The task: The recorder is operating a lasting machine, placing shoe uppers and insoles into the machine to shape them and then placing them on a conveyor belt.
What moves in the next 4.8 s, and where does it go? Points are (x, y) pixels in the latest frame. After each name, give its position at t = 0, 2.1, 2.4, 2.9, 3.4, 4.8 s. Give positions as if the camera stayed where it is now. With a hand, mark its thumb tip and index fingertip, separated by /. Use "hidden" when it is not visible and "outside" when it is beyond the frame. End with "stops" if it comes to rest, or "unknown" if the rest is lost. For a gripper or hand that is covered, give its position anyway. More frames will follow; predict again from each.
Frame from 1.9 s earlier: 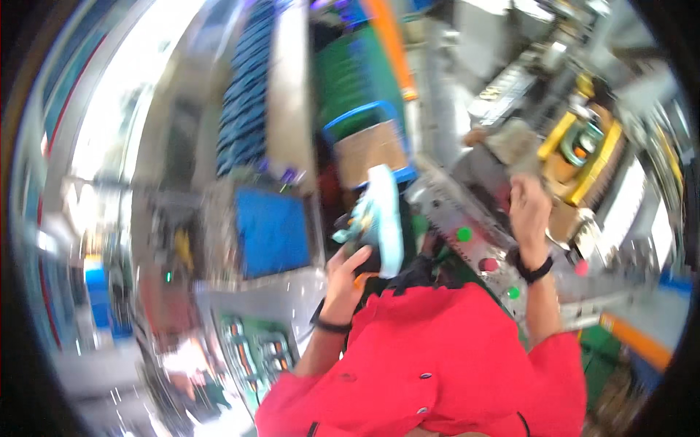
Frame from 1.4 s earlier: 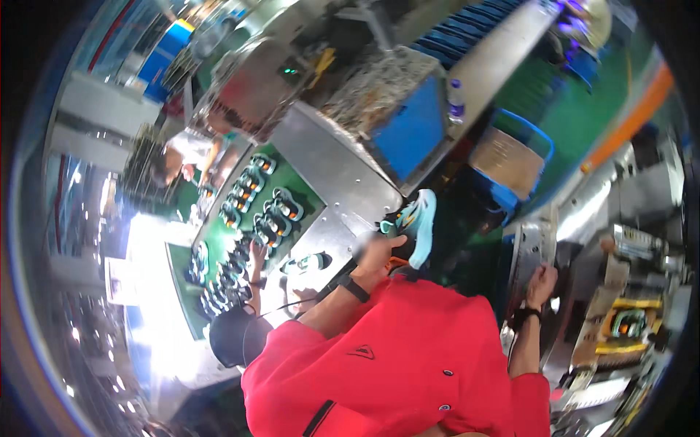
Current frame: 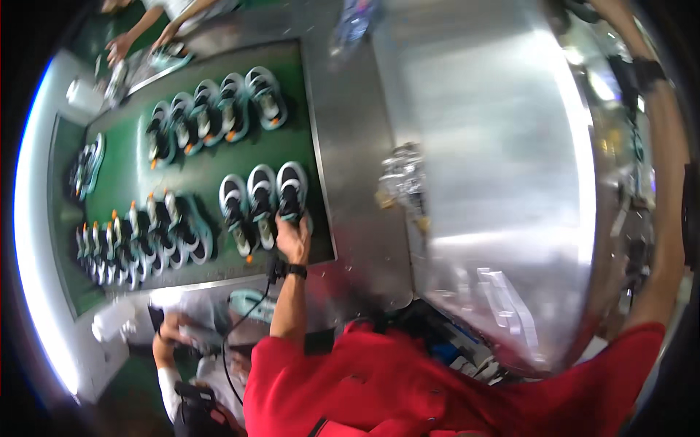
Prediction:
black and turquoise sneaker: (291, 197) hidden hidden hidden (439, 403) hidden
black and turquoise sneaker: hidden (475, 423) outside (505, 381) (466, 399) (286, 88)
black and turquoise sneaker: hidden outside outside (465, 416) (464, 422) (464, 422)
left hand: (300, 223)/(277, 216) (466, 421)/(476, 415) (479, 433)/(477, 430) (497, 389)/(499, 376) (453, 400)/(452, 392) (290, 111)/(269, 104)

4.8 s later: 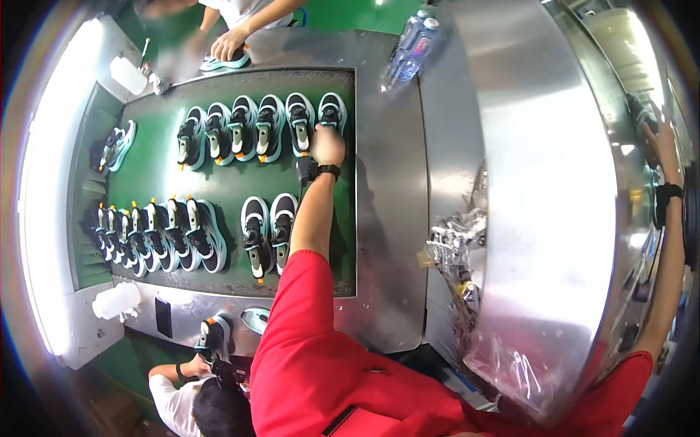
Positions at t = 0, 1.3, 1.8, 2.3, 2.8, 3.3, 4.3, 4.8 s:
black and turquoise sneaker: (331, 118) hidden hidden hidden hidden hidden (310, 134) (310, 134)
black and turquoise sneaker: outside outside outside outside outside (493, 427) (355, 322) (326, 233)
black and turquoise sneaker: (645, 122) hidden outside outside outside outside outside outside
left hand: (332, 142)/(312, 131) outside outside outside outside (485, 432)/(489, 421) (358, 327)/(347, 315) (336, 254)/(313, 240)
right hand: (643, 116)/(647, 94) outside outside outside outside outside (512, 421)/(517, 419) unknown

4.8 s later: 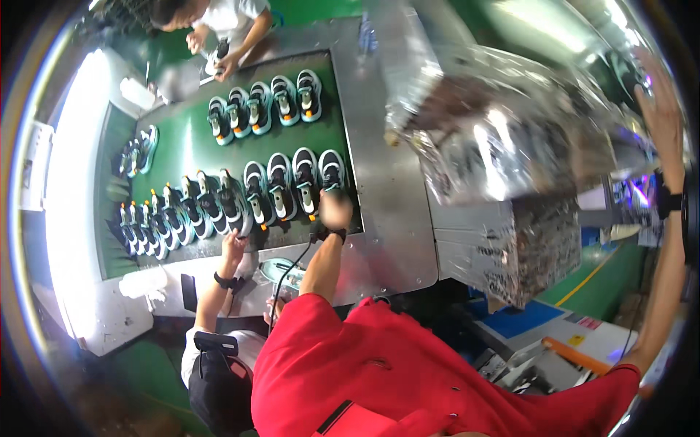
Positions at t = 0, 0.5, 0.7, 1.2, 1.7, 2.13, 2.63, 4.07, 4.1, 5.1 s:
black and turquoise sneaker: outside outside outside outside outside outside outside (505, 395) (501, 393) (315, 107)
black and turquoise sneaker: hidden hidden hidden (641, 154) (524, 359) (439, 435) outside (480, 426) stops
left hand: (345, 199)/(324, 190) (343, 203)/(320, 189) (329, 211)/(315, 195) (520, 265)/(528, 262) (543, 409)/(543, 408) outside (494, 430)/(504, 423) (477, 371)/(474, 362) (472, 368)/(469, 359) (317, 112)/(306, 113)

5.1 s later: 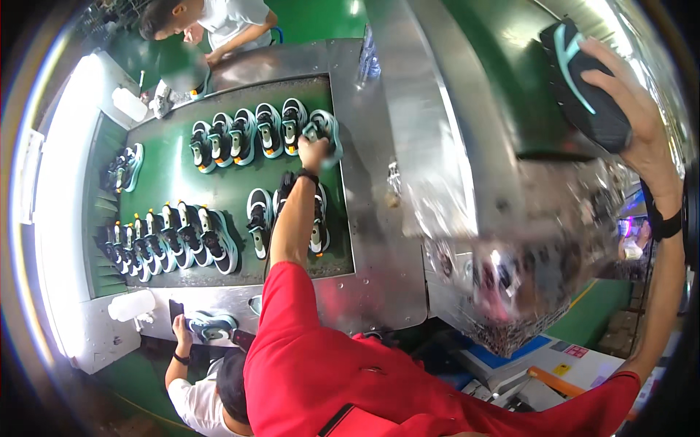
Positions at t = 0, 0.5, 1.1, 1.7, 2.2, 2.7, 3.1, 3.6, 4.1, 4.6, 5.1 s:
black and turquoise sneaker: outside outside outside outside outside outside (506, 396) (498, 398) (491, 404) (489, 406) (463, 394)
black and turquoise sneaker: (585, 87) (586, 69) (612, 415) outside outside outside outside outside stops
left hand: (322, 138)/(310, 137) (370, 216)/(376, 210) (580, 323)/(574, 330) outside outside outside (512, 429)/(515, 418) (502, 420)/(502, 416) (495, 424)/(494, 418) (492, 423)/(490, 417) (461, 415)/(462, 407)
right hand: (602, 110)/(593, 73) (567, 82)/(589, 49) (640, 373)/(644, 357) outside outside outside outside (463, 419)/(464, 420) outside outside unknown

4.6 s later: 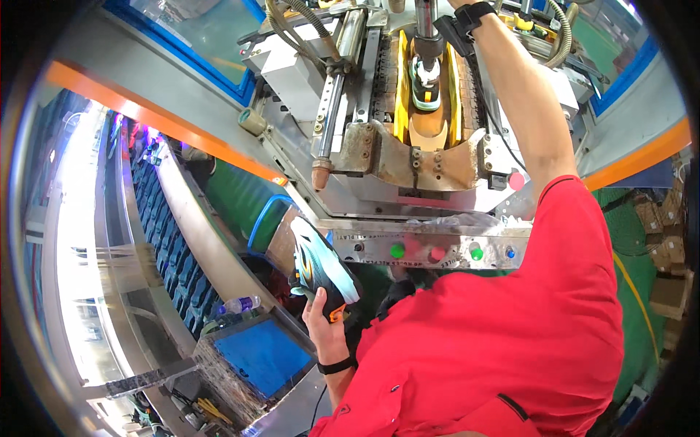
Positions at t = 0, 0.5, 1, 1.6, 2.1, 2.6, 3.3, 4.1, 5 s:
black and turquoise sneaker: (322, 269) (323, 347) (343, 412) (327, 427) (332, 431) stops
black and turquoise sneaker: (425, 81) (425, 81) (425, 81) (425, 81) (425, 81) (425, 81) (425, 81) (413, 144) (306, 269)
black and turquoise sneaker: hidden hidden outside outside outside (193, 422) (496, 179) (461, 92) (421, 87)
left hand: (319, 289)/(321, 283) (339, 347)/(336, 339) (345, 407)/(353, 409) (335, 411)/(340, 423) (329, 419)/(330, 427) (212, 434)/(206, 399) (448, 155)/(424, 139) (402, 157)/(406, 152) (296, 289)/(300, 285)

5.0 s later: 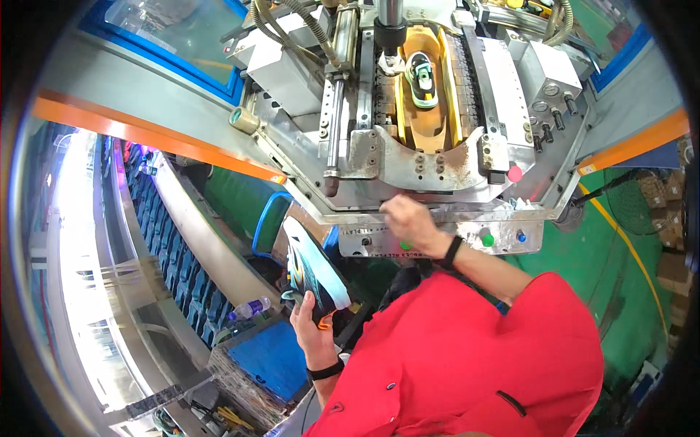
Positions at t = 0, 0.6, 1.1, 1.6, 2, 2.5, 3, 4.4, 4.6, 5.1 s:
black and turquoise sneaker: (314, 275) (325, 290) (336, 290) (344, 360) (357, 394) (331, 427) (313, 435) hidden hidden hidden
black and turquoise sneaker: (171, 424) (171, 424) (171, 424) (171, 424) (171, 424) (171, 424) (171, 424) (253, 263) (356, 204) (577, 173)
left hand: (305, 294)/(309, 290) (321, 309)/(323, 304) (333, 310)/(332, 302) (354, 359)/(351, 351) (363, 389)/(363, 386) (336, 423)/(338, 421) (314, 430)/(318, 430) (244, 377)/(235, 349) (351, 289)/(336, 251) (441, 88)/(411, 82)
right hand: (389, 213)/(388, 204) (403, 136)/(407, 124) outside unknown

